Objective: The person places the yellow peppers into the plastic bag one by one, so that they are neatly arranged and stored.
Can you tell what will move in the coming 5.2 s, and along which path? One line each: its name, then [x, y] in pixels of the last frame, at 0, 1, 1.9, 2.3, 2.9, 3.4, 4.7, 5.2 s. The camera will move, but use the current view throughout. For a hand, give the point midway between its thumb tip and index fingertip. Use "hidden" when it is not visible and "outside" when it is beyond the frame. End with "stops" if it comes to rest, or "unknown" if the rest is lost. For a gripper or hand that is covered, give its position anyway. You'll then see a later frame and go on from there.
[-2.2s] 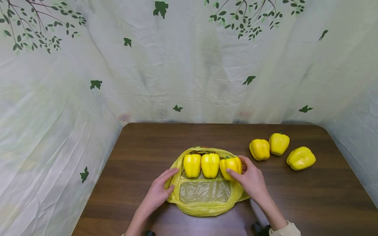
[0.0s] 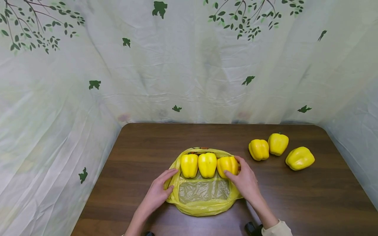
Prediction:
right hand: [224, 163] [229, 164] [243, 162] [251, 158] [255, 152] stops

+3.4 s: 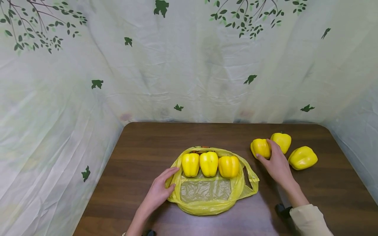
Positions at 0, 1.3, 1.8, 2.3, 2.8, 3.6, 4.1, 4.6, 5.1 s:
yellow bell pepper: [260, 149] [259, 150] [258, 151] [257, 153] [253, 155] [244, 161] [238, 164] [232, 168] [224, 174]
right hand: [257, 147] [256, 148] [256, 149] [255, 151] [250, 153] [241, 160] [235, 164] [228, 169] [221, 174]

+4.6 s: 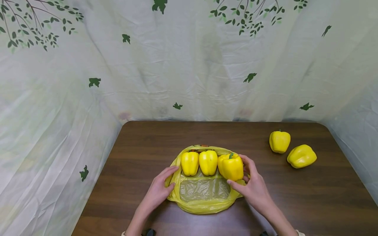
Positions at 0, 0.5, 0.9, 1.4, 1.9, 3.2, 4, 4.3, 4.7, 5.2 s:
yellow bell pepper: [232, 167] [224, 173] [218, 177] [210, 181] [204, 185] [195, 188] [192, 188] [192, 189] [191, 189] [187, 189]
right hand: [227, 168] [220, 173] [214, 177] [207, 181] [200, 186] [190, 187] [188, 187] stops

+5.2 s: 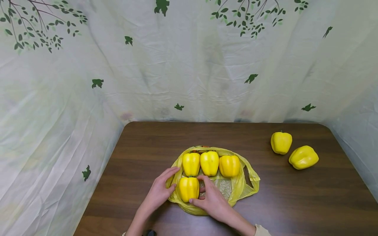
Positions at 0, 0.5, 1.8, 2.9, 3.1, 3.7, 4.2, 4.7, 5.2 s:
right hand: [187, 189] [186, 189] [206, 181] [241, 171] [248, 169] [268, 169] [282, 169] [296, 165] [310, 158]

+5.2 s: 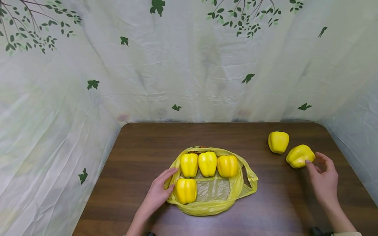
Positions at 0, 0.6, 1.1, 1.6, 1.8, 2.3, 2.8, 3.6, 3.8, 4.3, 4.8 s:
yellow bell pepper: [300, 156] [300, 156] [299, 155] [299, 155] [299, 155] [300, 156] [300, 159] [298, 163] [295, 163] [290, 164] [283, 166]
right hand: [306, 157] [308, 152] [304, 152] [302, 154] [301, 154] [301, 155] [302, 157] [298, 163] [296, 163] [290, 162] [285, 162]

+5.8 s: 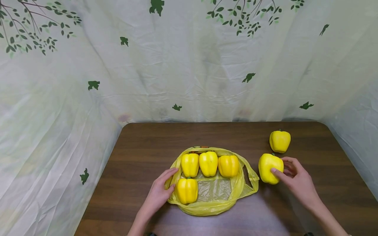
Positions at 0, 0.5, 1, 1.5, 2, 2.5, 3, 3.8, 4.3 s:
yellow bell pepper: [270, 168] [263, 173] [256, 177] [250, 179] [243, 181] [237, 184] [233, 184] [225, 185] [221, 186]
right hand: [271, 164] [262, 166] [254, 171] [248, 172] [240, 174] [234, 178] [230, 179] [222, 180] [218, 181]

